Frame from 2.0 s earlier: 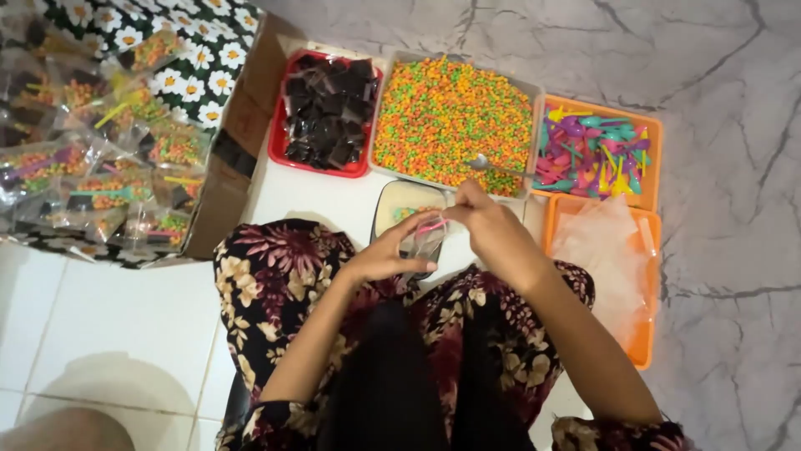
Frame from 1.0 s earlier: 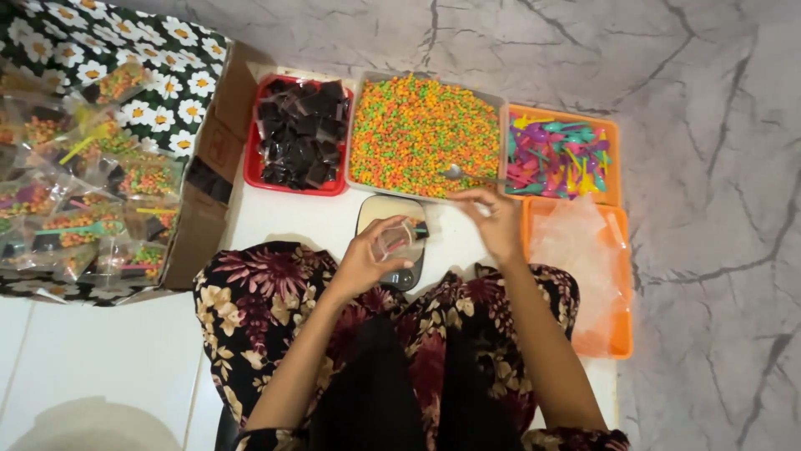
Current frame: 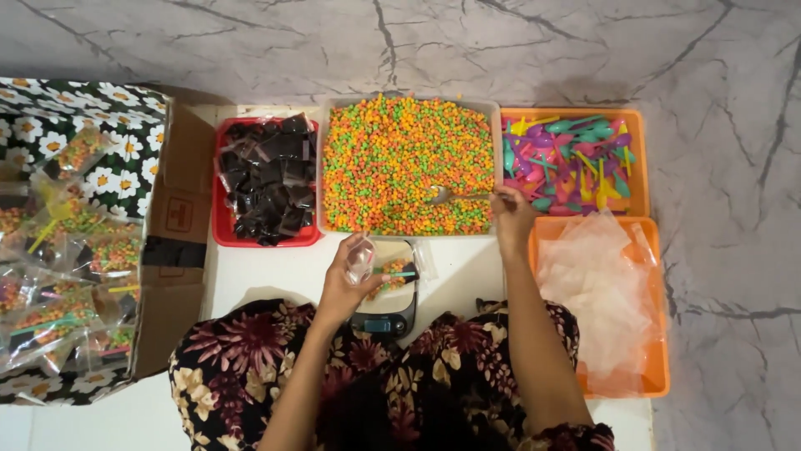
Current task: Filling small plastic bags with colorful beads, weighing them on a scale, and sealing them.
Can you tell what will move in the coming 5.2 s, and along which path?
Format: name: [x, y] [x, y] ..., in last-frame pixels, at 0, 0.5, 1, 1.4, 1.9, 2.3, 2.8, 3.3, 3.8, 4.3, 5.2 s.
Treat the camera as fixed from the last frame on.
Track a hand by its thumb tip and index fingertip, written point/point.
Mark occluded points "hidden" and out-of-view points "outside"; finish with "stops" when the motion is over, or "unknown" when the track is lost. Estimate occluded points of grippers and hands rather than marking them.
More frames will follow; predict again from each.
metal spoon: [466, 195] [444, 190] [465, 173] [453, 189] [450, 209] [461, 163] [473, 159] [445, 194] [450, 158] [474, 172] [461, 200]
clear bag with pink spoon: [360, 262] [358, 239] [395, 198] [393, 202] [375, 202] [379, 189] [386, 186] [363, 197] [390, 181] [388, 178] [367, 232]
left hand: [389, 280]/[361, 233] [390, 257]/[358, 210] [411, 218]/[385, 170] [413, 223]/[386, 175] [403, 223]/[372, 168] [403, 208]/[371, 163] [407, 205]/[382, 159] [391, 214]/[360, 173] [407, 197]/[384, 150] [409, 195]/[386, 148] [379, 228]/[379, 199]
right hand: [491, 194]/[498, 185] [458, 187]/[455, 179] [513, 153]/[510, 140] [476, 207]/[474, 188] [466, 199]/[463, 190] [501, 149]/[501, 132] [494, 166]/[493, 145] [463, 190]/[461, 182] [482, 141]/[485, 118] [502, 185]/[504, 163] [443, 220]/[447, 196]

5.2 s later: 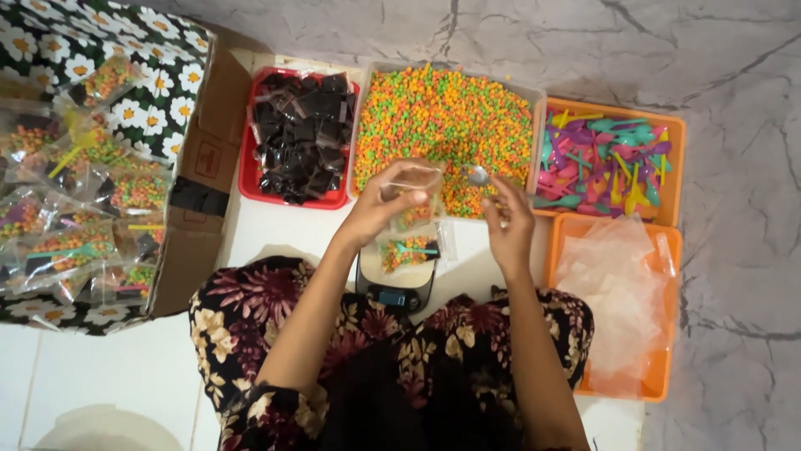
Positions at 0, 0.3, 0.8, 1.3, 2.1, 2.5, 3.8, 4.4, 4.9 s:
clear bag with pink spoon: [416, 200] [443, 233] [506, 236] [493, 232] [442, 268] [448, 274] [408, 253] stops
bead bag with teal spoon: [412, 252] [418, 253] [426, 253] [289, 230] [66, 140] [88, 130] hidden hidden hidden
left hand: [432, 197]/[432, 168] [456, 226]/[442, 191] [422, 238]/[421, 234] [265, 225]/[265, 221] [62, 158]/[60, 160] [86, 146]/[64, 142] [309, 281]/[304, 264] [323, 280]/[321, 267] [343, 313]/[347, 304]
right hand: [486, 200]/[494, 176] [459, 236]/[467, 202] [535, 242]/[552, 228] [525, 232]/[541, 221] [476, 254]/[489, 245] [477, 268]/[495, 252] [449, 262]/[460, 251] [455, 269]/[466, 257] [456, 267]/[467, 256]

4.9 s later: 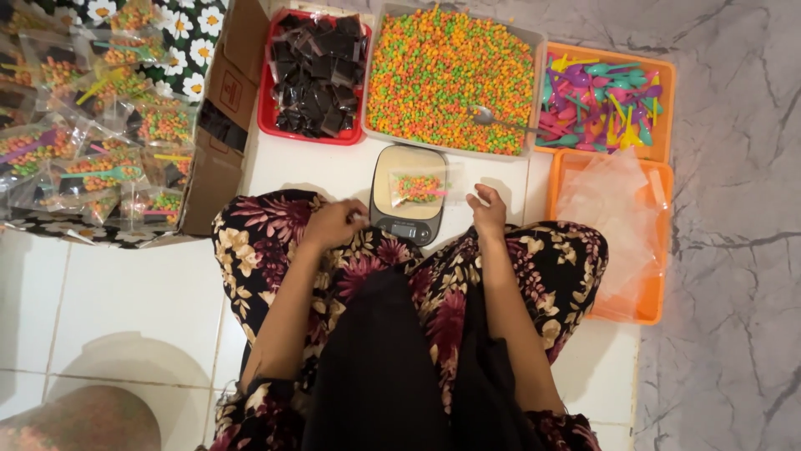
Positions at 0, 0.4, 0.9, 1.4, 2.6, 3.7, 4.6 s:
clear bag with pink spoon: [422, 188] [422, 188] [422, 188] [365, 181] [301, 133] [400, 214] [417, 225]
dark brown sachet: hidden hidden hidden hidden [313, 79] [400, 205] [416, 217]
left hand: [367, 224]/[370, 218] [383, 250]/[366, 240] [338, 201]/[331, 200] [376, 203]/[364, 159] [302, 133]/[283, 114] [414, 234]/[416, 198] [405, 219]/[424, 202]
right hand: [469, 193]/[478, 184] [456, 194]/[468, 184] [451, 193]/[457, 189] [380, 167]/[379, 164] [329, 83]/[322, 70] [420, 190]/[419, 191] [440, 238]/[428, 188]

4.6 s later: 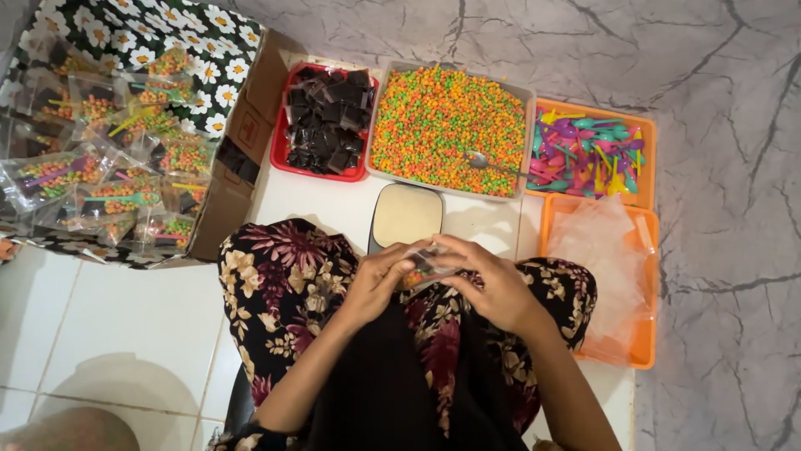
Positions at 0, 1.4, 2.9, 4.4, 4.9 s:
clear bag with pink spoon: [423, 268] [440, 297] [442, 273] [454, 261] [459, 263]
left hand: [412, 262]/[430, 246] [445, 291]/[441, 280] [445, 277]/[442, 263] [449, 270]/[446, 259] [460, 273]/[454, 263]
right hand: [445, 282]/[434, 235] [450, 293]/[466, 260] [448, 279]/[474, 250] [457, 268]/[489, 248] [461, 270]/[496, 254]

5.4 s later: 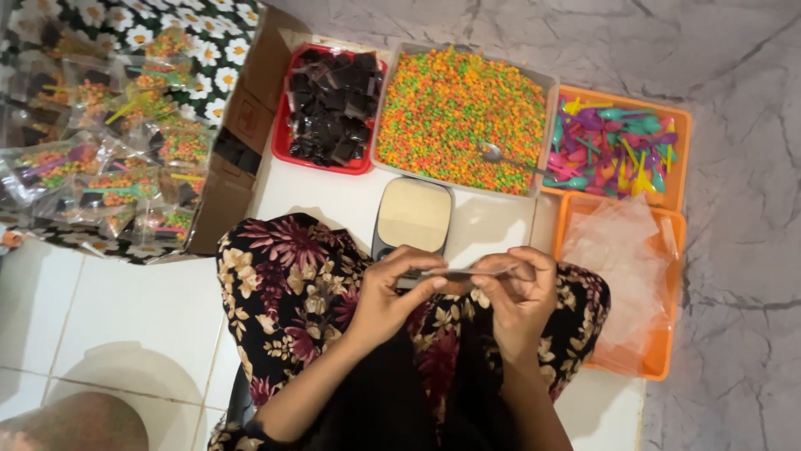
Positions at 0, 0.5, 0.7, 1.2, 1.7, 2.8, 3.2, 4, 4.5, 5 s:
clear bag with pink spoon: [456, 276] [246, 242] [146, 209] [11, 114] [24, 100] hidden hidden hidden hidden hidden
dark brown sachet: hidden [258, 221] [148, 205] hidden hidden hidden hidden hidden hidden hidden
clear plastic bag: hidden hidden hidden hidden hidden [646, 317] [681, 345] [491, 296] [472, 303] [480, 260]
left hand: [445, 282]/[442, 262] [242, 233]/[246, 226] [146, 218]/[147, 214] [25, 142]/[29, 164] [306, 216]/[293, 197] [363, 233]/[363, 245] [447, 268]/[451, 249] [497, 305]/[496, 259] [482, 335]/[500, 278] [497, 280]/[496, 245]
right hand: [474, 274]/[510, 248] [481, 241]/[484, 230] [469, 238]/[471, 230] [441, 236]/[452, 237] [482, 242]/[491, 228] [632, 312]/[666, 318] [698, 311]/[732, 301] [521, 308]/[525, 296] [486, 309]/[496, 314] [576, 223]/[583, 214]

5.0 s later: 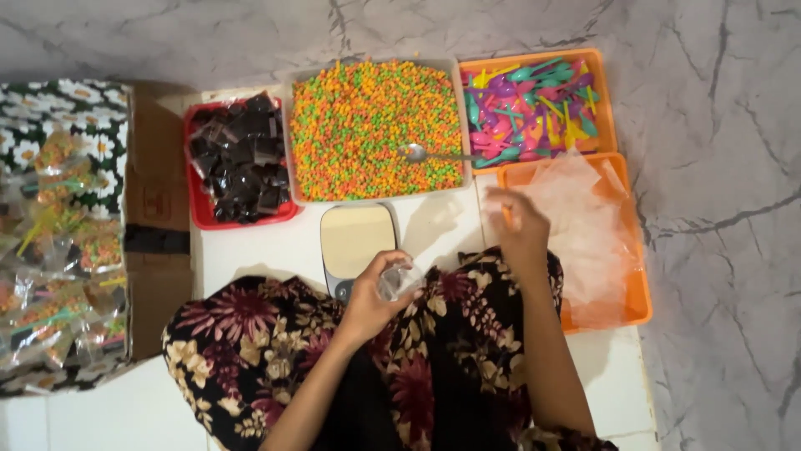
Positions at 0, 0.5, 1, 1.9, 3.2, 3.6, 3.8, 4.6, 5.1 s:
metal spoon: [439, 155] [439, 155] [439, 155] [439, 155] [439, 155] [439, 155] [439, 155] [411, 160] [422, 115]
clear plastic bag: [399, 281] [414, 248] [458, 218] [357, 277] [342, 315] [330, 288] [325, 274] [332, 217] [356, 157]
small pink plastic spoon: hidden hidden hidden [429, 237] hidden [334, 287] [333, 272] [334, 218] [356, 160]
left hand: [422, 295]/[411, 260] [439, 257]/[422, 219] [477, 234]/[465, 192] [379, 291]/[357, 250] [366, 328]/[355, 286] [355, 302]/[334, 266] [354, 284]/[328, 254] [362, 232]/[326, 192] [379, 175]/[346, 134]
right hand: [485, 211]/[486, 201] [502, 151]/[496, 145] [503, 147]/[500, 143] [429, 266]/[428, 240] [344, 308]/[347, 314] [390, 252]/[384, 254] [456, 188]/[466, 168] [424, 146]/[418, 142] [459, 85]/[455, 71]

